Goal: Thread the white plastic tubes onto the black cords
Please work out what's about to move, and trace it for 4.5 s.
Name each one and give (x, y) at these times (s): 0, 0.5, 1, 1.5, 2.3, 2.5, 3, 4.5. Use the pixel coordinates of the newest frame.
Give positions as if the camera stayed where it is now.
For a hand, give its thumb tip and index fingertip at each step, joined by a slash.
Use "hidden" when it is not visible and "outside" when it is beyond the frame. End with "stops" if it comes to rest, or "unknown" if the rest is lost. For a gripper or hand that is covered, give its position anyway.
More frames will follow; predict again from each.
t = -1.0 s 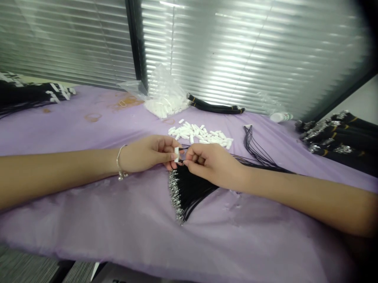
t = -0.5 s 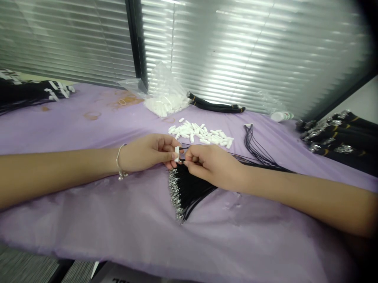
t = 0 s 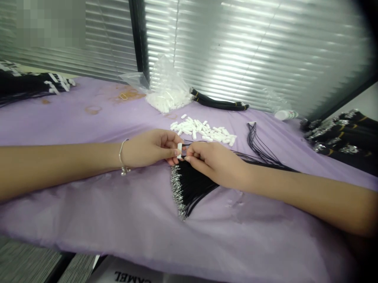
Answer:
small bunch of black cords: (185, 150) (185, 149) (185, 146) (186, 149) (186, 149) (186, 149) (186, 149) (199, 150)
left hand: (183, 154)/(185, 151) (183, 152)/(185, 151) (181, 150)/(186, 148) (183, 153)/(185, 150) (181, 151)/(186, 153) (182, 152)/(186, 154) (183, 153)/(185, 153) (184, 160)/(186, 160)
right hand: (189, 158)/(192, 162) (187, 156)/(188, 159) (192, 150)/(191, 151) (189, 155)/(188, 158) (192, 153)/(193, 155) (192, 154)/(193, 157) (190, 155)/(193, 158) (202, 145)/(204, 148)

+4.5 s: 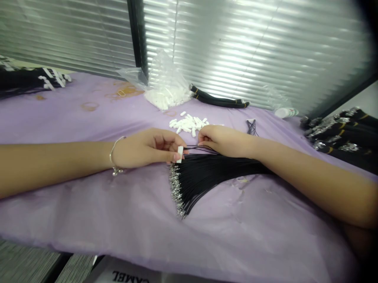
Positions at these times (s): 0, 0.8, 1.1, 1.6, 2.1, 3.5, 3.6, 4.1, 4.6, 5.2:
small bunch of black cords: (198, 149) (197, 147) (198, 143) (187, 145) (188, 145) (186, 145) (186, 145) (187, 143) stops
left hand: (183, 158)/(185, 158) (180, 157)/(181, 158) (180, 152)/(181, 154) (179, 150)/(182, 150) (178, 151)/(183, 151) (180, 153)/(182, 152) (181, 154)/(182, 155) (179, 151)/(182, 151) (180, 151)/(185, 152) (180, 153)/(184, 154)
right hand: (201, 143)/(203, 146) (200, 142)/(202, 145) (202, 137)/(201, 139) (197, 154)/(199, 159) (200, 155)/(203, 157) (190, 155)/(194, 159) (188, 156)/(193, 159) (190, 158)/(198, 160) (189, 159)/(197, 163) (189, 160)/(197, 163)

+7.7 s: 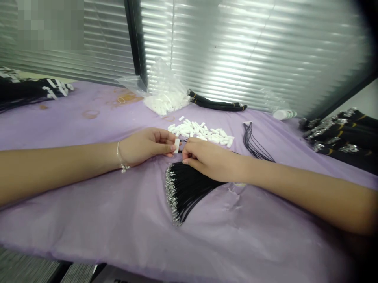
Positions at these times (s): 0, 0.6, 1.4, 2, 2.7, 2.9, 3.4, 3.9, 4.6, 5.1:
white plastic tube: (177, 145) (175, 147) (175, 150) (175, 154) (176, 156) (176, 154) (174, 148) stops
small bunch of black cords: (183, 145) (188, 149) (186, 151) (185, 153) (185, 155) (185, 153) (185, 146) (185, 148) stops
left hand: (179, 151)/(182, 151) (178, 150)/(179, 151) (176, 154)/(182, 152) (177, 154)/(180, 161) (177, 156)/(179, 164) (178, 153)/(180, 159) (176, 146)/(178, 151) (177, 147)/(177, 153) (177, 147)/(181, 152) (179, 150)/(181, 158)
right hand: (187, 160)/(186, 163) (191, 138)/(195, 145) (191, 145)/(194, 152) (190, 149)/(192, 153) (188, 151)/(188, 156) (189, 149)/(188, 153) (188, 168)/(189, 172) (197, 148)/(196, 149) (193, 145)/(197, 147) (190, 150)/(191, 152)

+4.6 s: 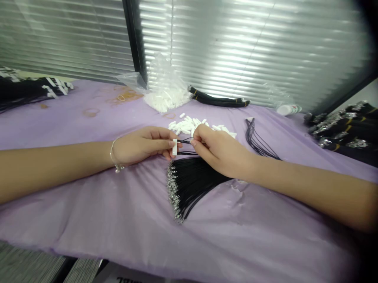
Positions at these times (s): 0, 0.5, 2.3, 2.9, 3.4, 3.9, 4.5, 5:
white plastic tube: (175, 147) (176, 148) (219, 108) (250, 115) hidden hidden hidden (246, 112)
white plastic tube: hidden hidden (237, 139) (237, 139) (237, 139) (237, 139) (197, 140) (179, 150)
small bunch of black cords: (187, 146) (185, 148) (242, 139) (246, 139) stops
black cords joined by a white tube: (254, 141) (254, 141) (254, 141) (260, 141) stops
left hand: (178, 144)/(182, 149) (180, 148)/(182, 155) (175, 160)/(183, 164) (176, 160)/(183, 164) (176, 160)/(183, 165) (176, 160)/(183, 165) (179, 149)/(179, 159) (176, 157)/(181, 147)
right hand: (194, 142)/(198, 144) (192, 147)/(193, 149) (238, 133)/(227, 130) (265, 132)/(269, 136) unknown

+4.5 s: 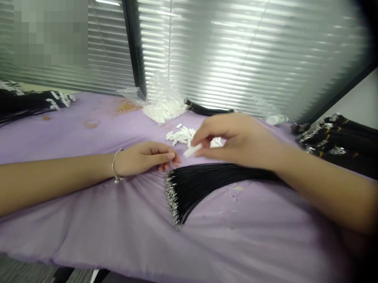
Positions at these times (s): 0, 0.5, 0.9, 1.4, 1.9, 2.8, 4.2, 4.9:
white plastic tube: (193, 150) (176, 159) (175, 157) (176, 158) (170, 149) (170, 149) (172, 157) (172, 156)
few thin black cords: hidden hidden hidden hidden (180, 168) (179, 159) (179, 163) (177, 162)
left hand: (177, 158)/(177, 167) (174, 165)/(178, 156) (175, 160)/(174, 155) (175, 160)/(178, 155) (174, 158)/(172, 153) (172, 155)/(173, 152) (173, 159)/(174, 155) (175, 159)/(174, 156)
right hand: (204, 153)/(198, 145) (176, 162)/(174, 158) (179, 160)/(180, 156) (179, 160)/(179, 152) (184, 171)/(182, 168) (184, 161)/(187, 164) (186, 165)/(187, 168) (183, 165)/(183, 170)

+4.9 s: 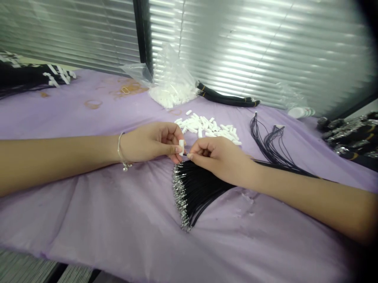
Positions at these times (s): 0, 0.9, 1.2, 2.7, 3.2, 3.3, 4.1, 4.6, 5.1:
right hand: (193, 157)/(192, 163) (192, 160)/(193, 165) (197, 155)/(196, 158) (195, 151)/(198, 152) (196, 152)/(198, 153) (196, 152)/(198, 153) (192, 154)/(194, 156) (191, 155)/(192, 157) (194, 172)/(192, 173)

